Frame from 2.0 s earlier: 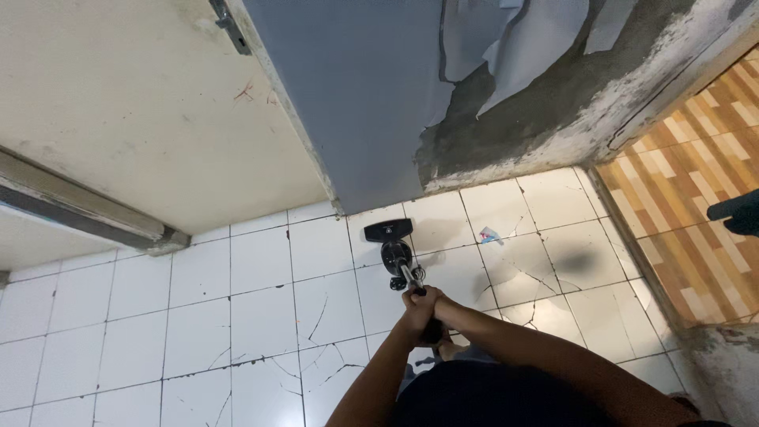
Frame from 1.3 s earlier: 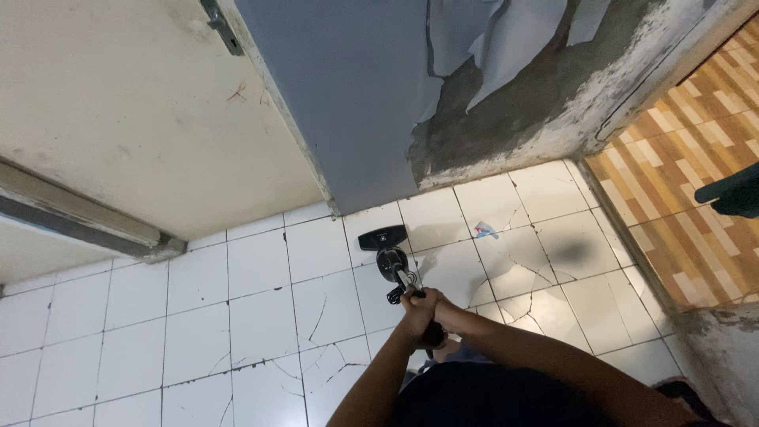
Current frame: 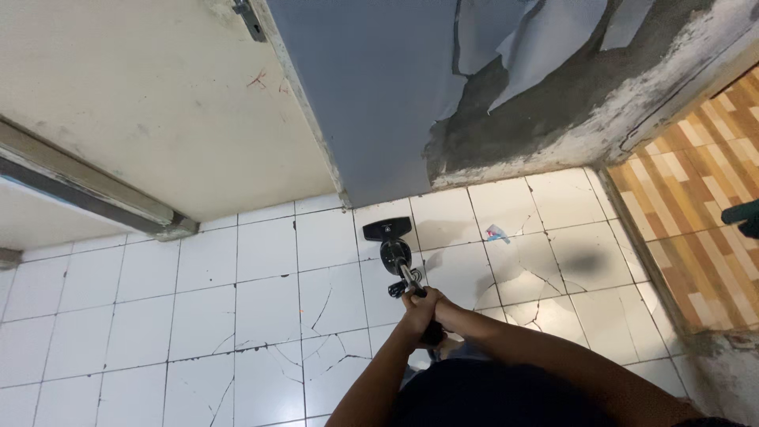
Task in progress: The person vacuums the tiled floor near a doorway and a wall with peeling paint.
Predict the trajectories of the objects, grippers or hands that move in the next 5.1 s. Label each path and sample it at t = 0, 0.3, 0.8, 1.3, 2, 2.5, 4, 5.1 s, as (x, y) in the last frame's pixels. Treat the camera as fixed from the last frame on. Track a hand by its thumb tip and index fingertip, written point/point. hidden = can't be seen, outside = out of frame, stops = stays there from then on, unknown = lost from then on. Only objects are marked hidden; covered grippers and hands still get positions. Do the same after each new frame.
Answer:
black stick vacuum cleaner: (396, 256) (397, 266) (393, 246) (387, 232) (389, 262) (386, 255) (365, 270) (372, 237)
left hand: (435, 288)/(410, 290) (437, 299)/(410, 304) (424, 282)/(406, 293) (422, 266)/(400, 273) (427, 290)/(419, 303) (420, 283)/(423, 306) (395, 300)/(373, 302) (402, 272)/(385, 278)
right hand: (411, 295)/(407, 295) (411, 305)/(406, 305) (398, 289)/(403, 288) (398, 277)/(404, 285) (398, 295)/(397, 306) (395, 289)/(395, 296) (375, 306)/(365, 307) (376, 283)/(374, 288)

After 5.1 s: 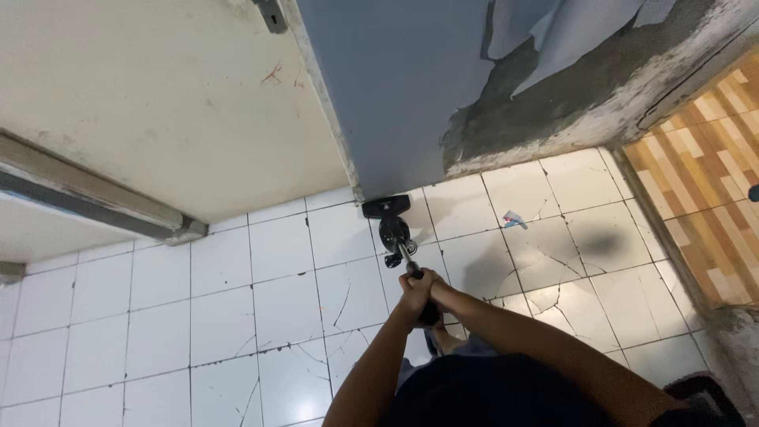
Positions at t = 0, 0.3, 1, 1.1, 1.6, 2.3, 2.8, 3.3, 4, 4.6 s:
black stick vacuum cleaner: (395, 235) (392, 248) (389, 257) (389, 249) (386, 234) (393, 268) (390, 258) (384, 230) (393, 255) (383, 256)
left hand: (432, 270)/(411, 276) (431, 278)/(406, 280) (428, 284)/(428, 300) (425, 277)/(418, 286) (424, 258)/(428, 278) (437, 292)/(438, 305) (429, 283)/(424, 294) (422, 263)/(400, 263) (423, 274)/(398, 274) (414, 288)/(401, 278)
right hand: (401, 281)/(398, 286) (415, 321)/(411, 309) (423, 328)/(405, 308) (419, 318)/(404, 298) (428, 301)/(420, 288) (443, 339)/(413, 310) (407, 310)/(409, 297) (394, 277)/(401, 282) (406, 281)/(397, 289) (400, 286)/(392, 291)

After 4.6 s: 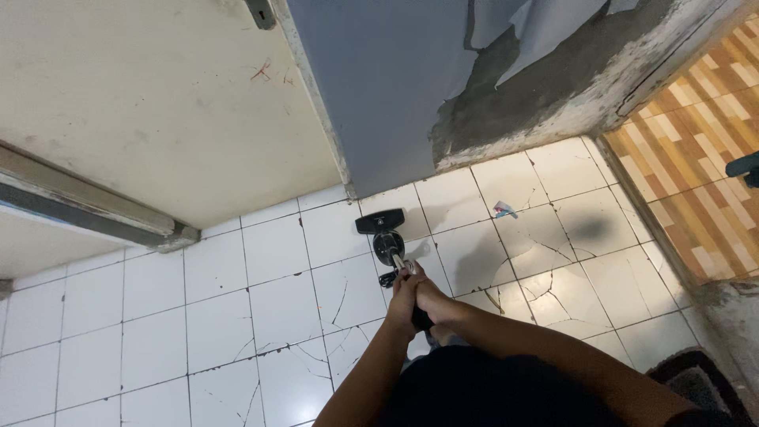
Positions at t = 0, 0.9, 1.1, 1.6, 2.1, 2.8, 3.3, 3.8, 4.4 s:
black stick vacuum cleaner: (389, 248) (387, 226) (391, 236) (393, 265) (392, 249) (384, 227) (391, 252) (388, 261) (384, 233)
left hand: (422, 275)/(407, 268) (427, 252)/(409, 252) (432, 270)/(407, 266) (438, 291)/(403, 292) (424, 287)/(403, 278) (421, 259)/(400, 258) (429, 266)/(404, 264) (429, 283)/(403, 277) (426, 267)/(404, 266)
right hand: (406, 277)/(399, 282) (401, 261)/(402, 265) (405, 273)/(402, 270) (406, 291)/(401, 287) (403, 280)/(401, 287) (396, 266)/(400, 273) (400, 270)/(400, 279) (405, 280)/(403, 292) (398, 273)/(403, 277)

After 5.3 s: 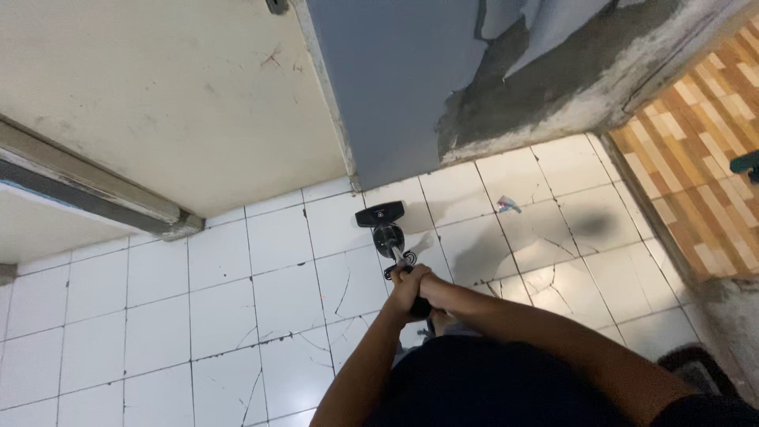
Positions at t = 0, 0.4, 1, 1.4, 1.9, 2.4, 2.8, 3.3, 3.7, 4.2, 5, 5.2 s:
black stick vacuum cleaner: (389, 241) (386, 245) (387, 224) (382, 217) (380, 241) (358, 260) (356, 248) (355, 229) (356, 228) (350, 253) (345, 248) (348, 235)
left hand: (426, 266)/(402, 265) (430, 270)/(404, 270) (429, 254)/(413, 257) (429, 244)/(405, 246) (416, 272)/(393, 269) (395, 300)/(378, 295) (389, 290)/(372, 288) (390, 266)/(388, 273) (393, 270)/(391, 272) (383, 279)/(363, 277) (379, 281)/(365, 279) (384, 268)/(376, 268)
right hand: (399, 269)/(402, 279) (401, 274)/(403, 282) (400, 264)/(403, 267) (401, 254)/(404, 257) (388, 278)/(385, 279) (371, 298)/(368, 301) (370, 290)/(369, 297) (370, 274)/(374, 276) (369, 274)/(373, 274) (365, 285)/(362, 296) (363, 283)/(362, 291) (362, 276)/(365, 283)

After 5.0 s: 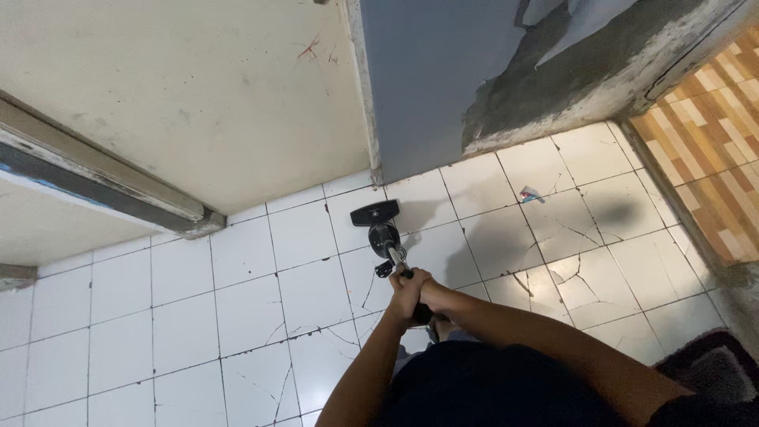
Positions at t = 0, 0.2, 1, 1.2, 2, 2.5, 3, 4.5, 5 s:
black stick vacuum cleaner: (384, 241) (386, 228) (387, 232) (384, 245) (372, 256) (366, 221) (363, 219) (359, 229) (355, 209)
left hand: (427, 271)/(407, 271) (426, 260)/(414, 261) (424, 258)/(401, 259) (423, 268)/(397, 268) (411, 290)/(387, 289) (402, 251)/(380, 257) (397, 241)/(378, 248) (389, 264)/(383, 274) (389, 241)/(383, 250)
right hand: (400, 276)/(400, 284) (399, 269)/(401, 276) (396, 269)/(401, 277) (396, 278)/(399, 285) (388, 291)/(390, 295) (380, 264)/(385, 266) (374, 256)/(378, 268) (371, 276)/(376, 279) (369, 256)/(373, 262)

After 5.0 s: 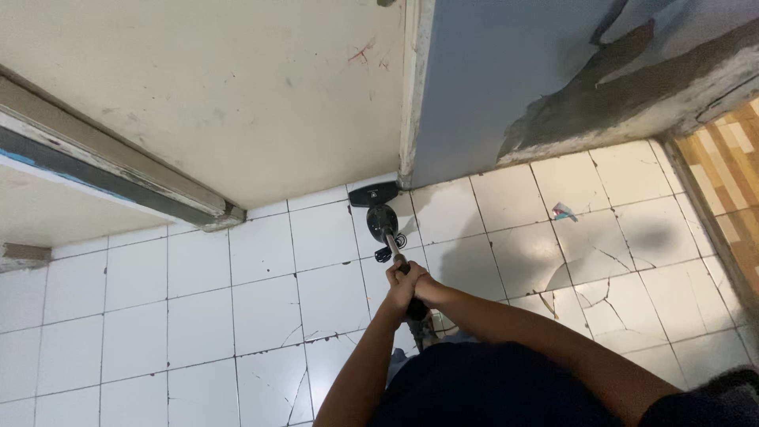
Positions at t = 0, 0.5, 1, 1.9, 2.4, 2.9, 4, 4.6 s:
black stick vacuum cleaner: (383, 223) (380, 219) (389, 259) (385, 252) (380, 225) (380, 221) (384, 264) (381, 232)
left hand: (422, 264)/(411, 268) (421, 260)/(397, 261) (431, 299)/(408, 294) (426, 291)/(410, 291) (419, 272)/(398, 275) (421, 272)/(399, 274) (424, 304)/(415, 303) (421, 277)/(411, 283)
right hand: (394, 271)/(396, 276) (394, 270)/(399, 278) (400, 295)/(401, 303) (401, 294)/(404, 302) (396, 280)/(401, 286) (398, 276)/(401, 283) (398, 301)/(400, 310) (395, 283)/(400, 289)

